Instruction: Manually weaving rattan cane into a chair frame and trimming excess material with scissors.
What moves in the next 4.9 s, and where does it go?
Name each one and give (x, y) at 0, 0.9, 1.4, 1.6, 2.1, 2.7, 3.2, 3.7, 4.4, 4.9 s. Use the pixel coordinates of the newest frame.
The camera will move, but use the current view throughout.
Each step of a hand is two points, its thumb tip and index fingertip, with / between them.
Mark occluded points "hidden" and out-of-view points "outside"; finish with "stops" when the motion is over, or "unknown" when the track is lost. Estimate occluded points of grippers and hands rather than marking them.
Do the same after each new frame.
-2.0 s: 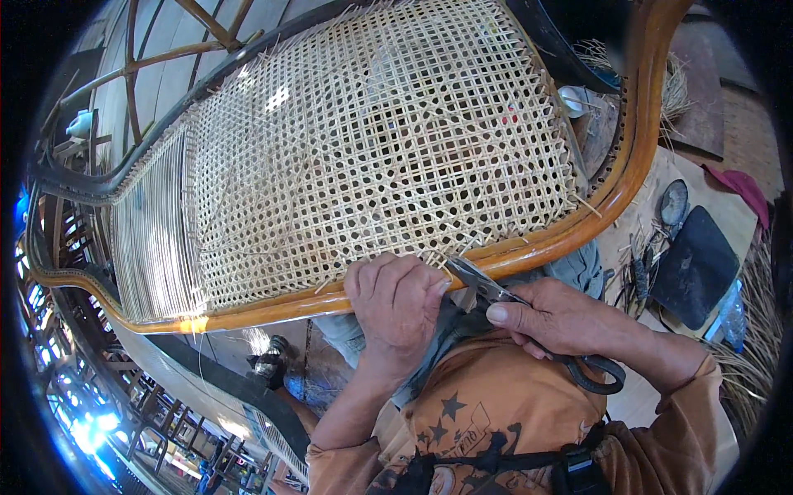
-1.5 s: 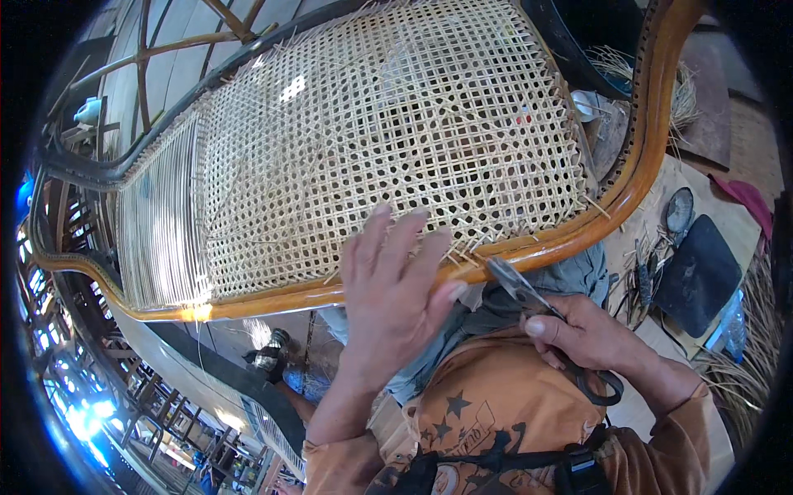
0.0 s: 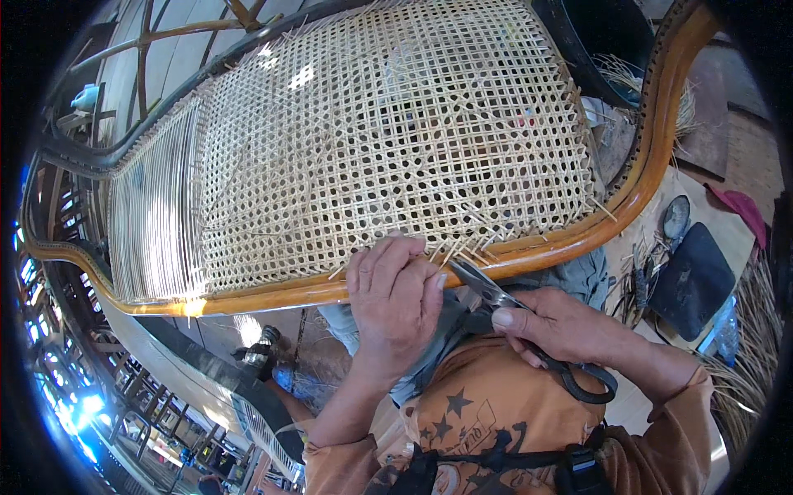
black-handled metal scissors: (523, 322) (578, 271) (558, 260) (557, 253) (562, 256) (546, 256) (528, 252) (523, 258) (501, 259) (621, 312)
left hand: (436, 279)/(429, 267) (495, 323)/(492, 309) (496, 298)/(494, 278) (496, 297)/(493, 276) (497, 298)/(497, 274) (497, 297)/(498, 276) (497, 297)/(498, 277) (468, 327)/(463, 311) (416, 292)/(414, 281) (482, 378)/(476, 345)
right hand: (491, 312)/(511, 341) (567, 295)/(579, 267) (544, 280)/(584, 265) (541, 276)/(584, 261) (549, 279)/(591, 263) (533, 279)/(568, 258) (516, 273)/(565, 262) (498, 275)/(556, 262) (477, 278)/(546, 275) (599, 316)/(607, 312)

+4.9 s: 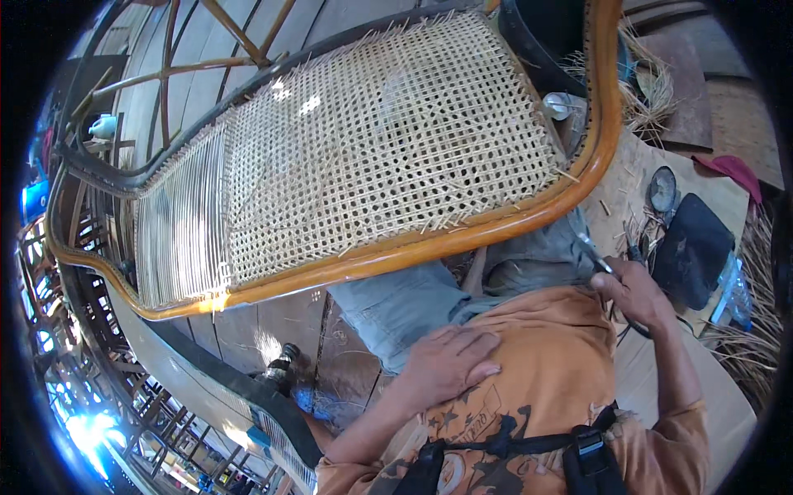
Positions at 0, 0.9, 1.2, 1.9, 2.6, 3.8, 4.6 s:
black-handled metal scissors: (610, 275) (633, 267) (643, 239) hidden hidden hidden hidden
small knife with dark handle: hidden hidden (610, 259) (517, 228) stops
left hand: (482, 353)/(472, 321) (407, 247)/(403, 226) (443, 209)/(452, 198) (455, 209)/(461, 200) (461, 208)/(467, 197) (463, 204)/(469, 196) (466, 208)/(473, 195)
right hand: (588, 283)/(601, 283) (629, 264)/(638, 249) (617, 278)/(617, 252) (540, 240)/(534, 222) (532, 225)/(523, 220) (524, 223)/(512, 225) (525, 225)/(516, 233)

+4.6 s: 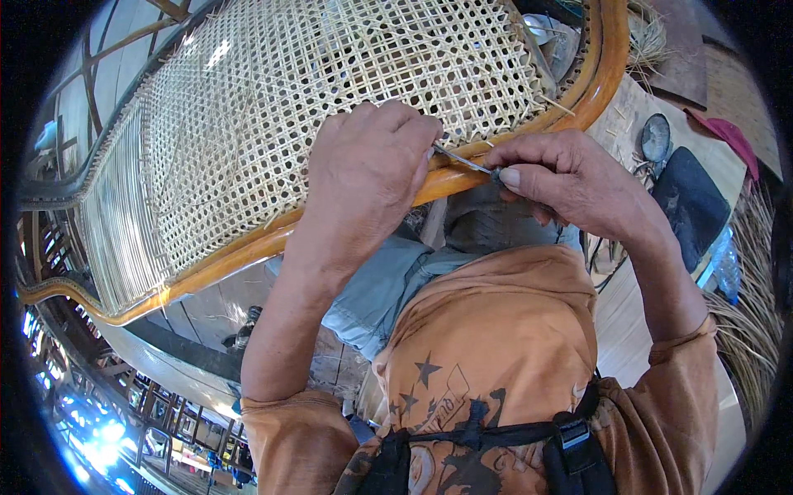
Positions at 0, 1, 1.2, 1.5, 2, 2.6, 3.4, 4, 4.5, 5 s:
small knife with dark handle: (493, 173) (512, 165) (498, 156) (493, 154) (489, 150) (493, 151) (545, 165) (509, 64) (465, 16) (493, 46)
left hand: (424, 150)/(433, 133) (416, 135)/(425, 122) (419, 134)/(429, 121) (420, 134)/(429, 123) (419, 133)/(428, 121) (418, 134)/(425, 122) (410, 166)/(429, 147) (354, 162)/(372, 122) (295, 146)/(298, 120) (336, 144)/(333, 124)
right hand: (505, 175)/(492, 183) (540, 201)/(526, 165) (528, 188)/(522, 160) (524, 182)/(516, 160) (527, 179)/(515, 161) (528, 175)/(520, 156) (550, 194)/(546, 166) (479, 90)/(472, 55) (406, 98)/(397, 65) (419, 103)/(429, 67)

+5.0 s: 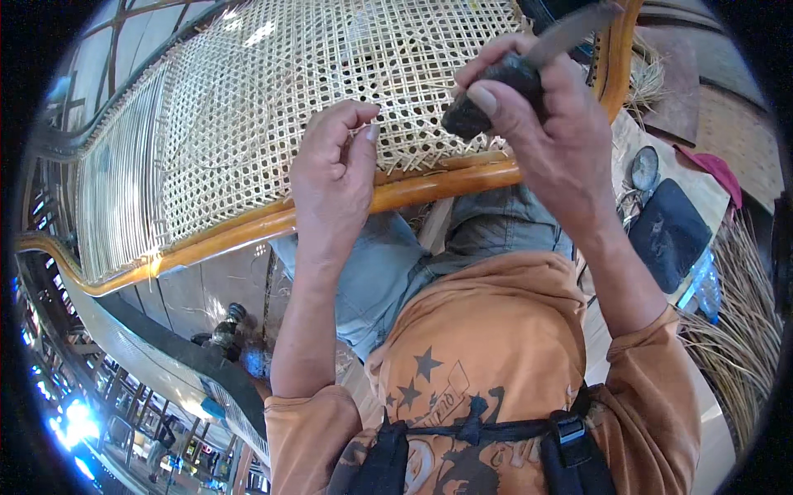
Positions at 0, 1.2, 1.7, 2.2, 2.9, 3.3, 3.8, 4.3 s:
thin wooden stick with white tip: hidden hidden hidden hidden hidden (661, 152) (404, 247) (435, 215)
left hand: (368, 133)/(369, 115) (420, 160)/(408, 144) (392, 158)/(381, 139) (369, 162)/(370, 137) (391, 247)/(391, 220) (548, 264)/(544, 226) (415, 251)/(439, 221) (467, 231)/(476, 218)
right hand: (461, 103)/(471, 76) (589, 146)/(590, 142) (584, 78)/(574, 67) (573, 77)/(570, 74) (589, 83)/(582, 73) (669, 161)/(657, 164) (499, 171)/(490, 160) (444, 154)/(437, 152)

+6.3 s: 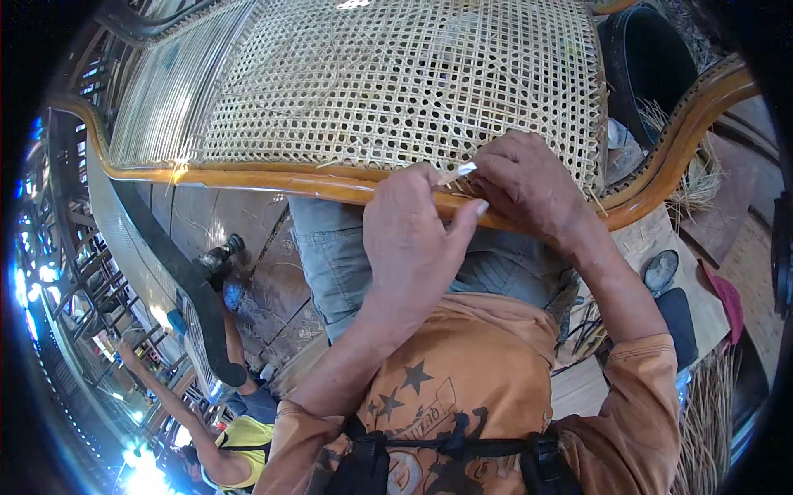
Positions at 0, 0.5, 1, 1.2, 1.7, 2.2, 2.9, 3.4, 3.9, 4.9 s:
thin wooden stick with white tip: (451, 176) (460, 161) (449, 169) (451, 169) (451, 169) (392, 177) (413, 163) (433, 195) (438, 195) (402, 163)
left hand: (467, 205)/(434, 181) (463, 199)/(432, 165) (446, 185)/(425, 165) (448, 181)/(428, 163) (445, 179)/(429, 164) (429, 181)/(409, 181) (426, 190)/(415, 181) (438, 221)/(439, 234) (443, 226)/(437, 234) (424, 204)/(412, 216)
right hand: (483, 190)/(479, 177) (484, 192)/(477, 178) (483, 192)/(472, 176) (485, 187)/(471, 172) (473, 163)/(477, 145) (481, 151)/(478, 139) (463, 169)/(463, 161) (461, 171)/(465, 163) stops

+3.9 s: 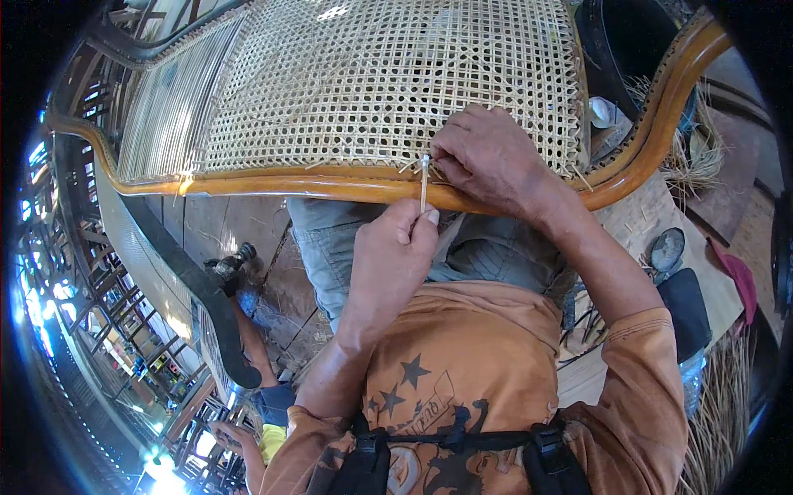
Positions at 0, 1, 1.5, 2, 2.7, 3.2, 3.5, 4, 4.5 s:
thin wooden stick with white tip: (424, 186) (383, 157) (341, 175) (341, 167) (333, 159) (329, 159) (331, 156) (338, 181) (485, 229)
left hand: (430, 215)/(426, 224) (405, 193)/(396, 207) (358, 211)/(351, 184) (373, 199)/(371, 177) (366, 188)/(367, 171) (362, 189)/(362, 169) (363, 187)/(366, 167) (361, 216)/(358, 192) (489, 341)/(504, 242)
right hand: (441, 159)/(449, 154) (445, 157)/(452, 150) (459, 130)/(451, 117) (448, 168)/(430, 156) (463, 171)/(443, 162) (452, 142)/(455, 129) (443, 157)/(449, 139) (474, 160)/(480, 150) (484, 276)/(469, 274)

